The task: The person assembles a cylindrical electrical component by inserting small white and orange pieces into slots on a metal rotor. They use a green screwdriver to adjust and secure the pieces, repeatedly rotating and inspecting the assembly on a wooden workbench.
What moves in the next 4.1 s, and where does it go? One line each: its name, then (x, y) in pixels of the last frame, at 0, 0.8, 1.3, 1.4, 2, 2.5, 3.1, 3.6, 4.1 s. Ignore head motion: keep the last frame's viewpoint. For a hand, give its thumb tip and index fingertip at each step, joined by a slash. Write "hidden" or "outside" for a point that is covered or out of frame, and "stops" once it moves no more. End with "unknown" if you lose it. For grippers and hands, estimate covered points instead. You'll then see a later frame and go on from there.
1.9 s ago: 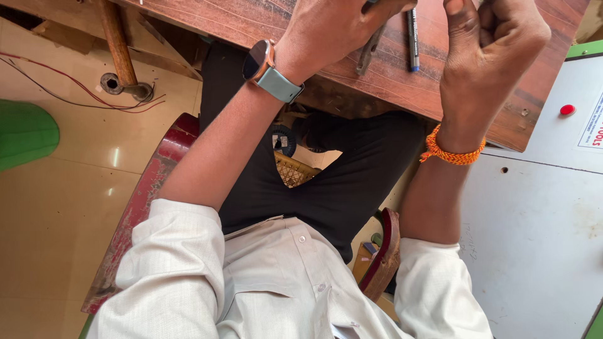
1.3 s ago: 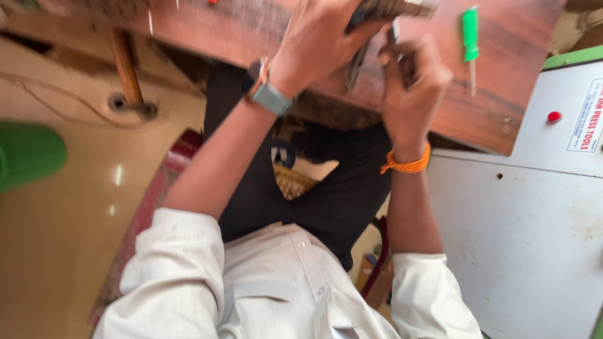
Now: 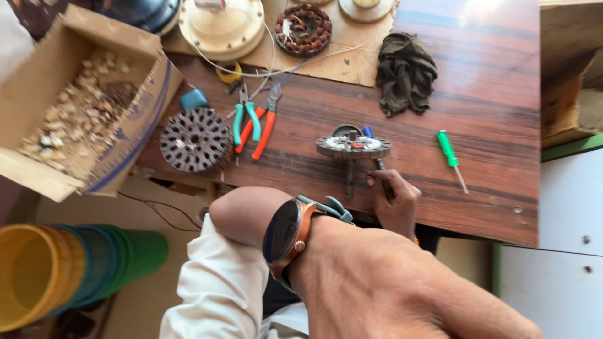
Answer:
slotted metal rotor with shaft and copper coil: (353, 148) (353, 148) (353, 148) (353, 148) (357, 153) (358, 158) (360, 159) (360, 157) (366, 158)
green screwdriver: (451, 158) (451, 158) (451, 158) (451, 158) (451, 158) (451, 158) (482, 154) (442, 233) (500, 197)
blue-capped marker pen: (375, 153) (375, 153) (375, 153) (375, 153) (398, 166) (438, 166) (401, 153) stops
left hand: (387, 200)/(408, 202) (434, 234)/(439, 219) (344, 181)/(345, 145) (338, 177)/(336, 147) (343, 184)/(343, 156) (346, 179)/(349, 148) (349, 181)/(349, 152) (395, 252)/(405, 230) (360, 191)/(362, 142)
right hand: (372, 177)/(376, 176) (367, 179)/(370, 173) (363, 194)/(366, 187) (377, 192)/(383, 186) (412, 181)/(420, 180) (451, 186)/(458, 181) (476, 168)/(496, 153) (451, 264)/(450, 246) (501, 215)/(500, 198)

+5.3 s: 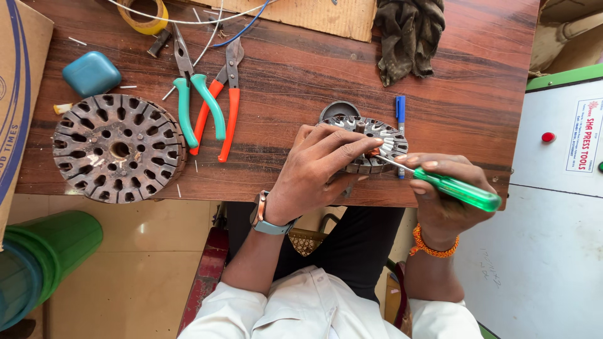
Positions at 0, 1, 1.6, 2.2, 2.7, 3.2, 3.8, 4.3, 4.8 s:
slotted metal rotor with shaft and copper coil: (363, 144) (359, 143) (358, 140) (354, 136) (351, 133) (352, 129) (348, 128) (341, 126) (323, 115)
green screwdriver: (443, 184) (444, 169) (418, 184) (442, 212) (419, 211) (430, 205) (458, 200) (450, 147) (449, 146)
left hand: (358, 180)/(378, 140) (354, 171)/(375, 143) (353, 165)/(375, 139) (361, 170)/(373, 140) (355, 158)/(370, 134) (356, 152)/(373, 132) (353, 152)/(369, 129) (324, 141)/(341, 116) (291, 130)/(306, 101)
right hand: (415, 181)/(432, 162) (413, 161)/(420, 147) (381, 169)/(399, 154) (407, 196)/(418, 179) (374, 182)/(391, 168) (388, 173)/(395, 163) (428, 165)/(425, 159) (437, 137)/(439, 123) (433, 131)/(437, 125)

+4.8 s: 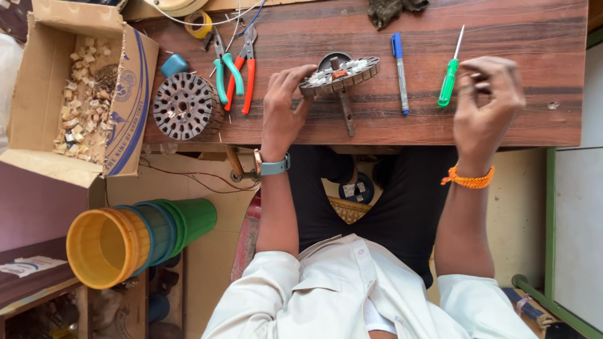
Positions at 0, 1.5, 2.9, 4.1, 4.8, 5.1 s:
left hand: (312, 94)/(312, 62) (321, 87)/(324, 64) (314, 88)/(302, 45) (322, 67)/(321, 62) (331, 86)/(333, 79) (329, 83)/(333, 78)
right hand: (464, 70)/(461, 59) (379, 67)/(375, 51) (410, 59)/(408, 54) (392, 68)/(388, 65) (398, 73)/(396, 71) (400, 75)/(398, 73)

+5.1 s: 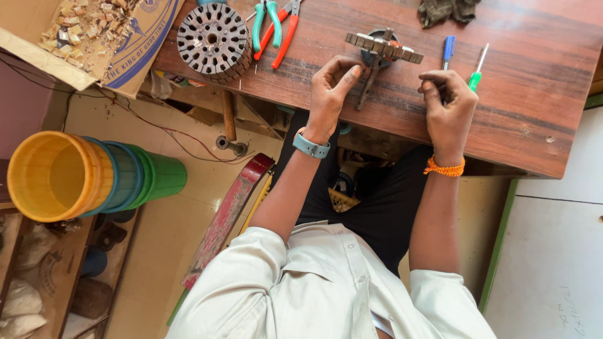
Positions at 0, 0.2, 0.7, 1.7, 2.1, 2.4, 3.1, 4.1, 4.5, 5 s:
left hand: (361, 65)/(365, 62) (362, 61)/(366, 61) (370, 81)/(372, 75) (355, 65)/(361, 65) (356, 74)/(360, 73) (362, 78)/(365, 78) (367, 85)/(368, 87) (337, 87)/(344, 88) (314, 103)/(320, 104) (325, 133)/(329, 134)
right hand: (425, 79)/(424, 77) (427, 80)/(426, 77) (426, 86)/(424, 80) (421, 68)/(426, 60) (365, 71)/(378, 40) (373, 74)/(388, 48) (393, 83)/(400, 56) (383, 79)/(392, 55) (382, 77)/(392, 52) (428, 93)/(419, 90)

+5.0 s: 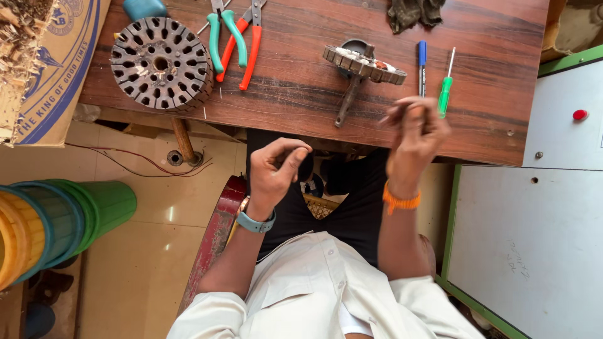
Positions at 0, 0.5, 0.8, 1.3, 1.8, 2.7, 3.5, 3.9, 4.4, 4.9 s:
slotted metal rotor with shaft and copper coil: (364, 66) (364, 66) (363, 64) (362, 64) (362, 67) (352, 67) (349, 65) (350, 63) (352, 66) (354, 68)
left hand: (304, 150)/(307, 149) (314, 145)/(312, 141) (344, 87)/(362, 75) (348, 83)/(355, 72) (354, 61)/(352, 54) (364, 54)/(369, 47) (357, 63)/(366, 53) (355, 62)/(366, 54) (361, 64)/(362, 50) (348, 95)/(368, 59)
right hand: (409, 104)/(396, 98) (356, 95)/(351, 89) (353, 99)/(357, 89) (347, 99)/(342, 94) (337, 112)/(331, 107) (348, 142)/(339, 141) (333, 157)/(323, 156) (318, 163)/(310, 162) (311, 160)/(304, 160) (308, 158)/(301, 155)

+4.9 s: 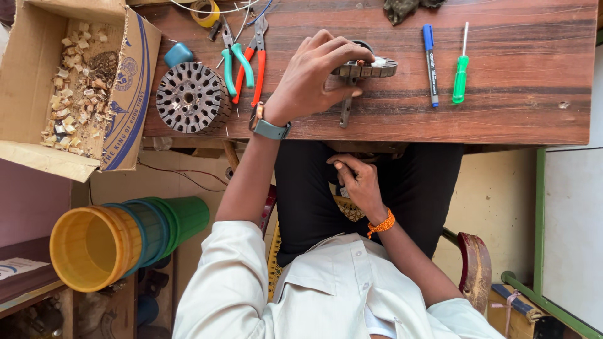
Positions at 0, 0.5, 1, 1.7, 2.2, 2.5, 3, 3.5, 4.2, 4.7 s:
slotted metal rotor with shaft and copper coil: (357, 68) (359, 66) (356, 63) (365, 58) (358, 75) (351, 89) (347, 99) (336, 98) (315, 91) (324, 92)
left hand: (358, 95)/(368, 56) (364, 84)/(366, 51) (344, 95)/(373, 43) (364, 80)/outside (344, 99)/(337, 20) (339, 109)/(315, 35) (340, 118)/(312, 45) (312, 112)/(324, 70) (286, 106)/(302, 90) (309, 115)/(301, 81)
right hand: (336, 161)/(330, 159) (356, 160)/(348, 156) (449, 150)/(439, 146) (384, 84)/(380, 82) (447, 85)/(438, 88) (388, 101)/(385, 86) (376, 102)/(373, 96) (427, 48)/(420, 57) (461, 49)/(458, 28) (377, 124)/(379, 106)

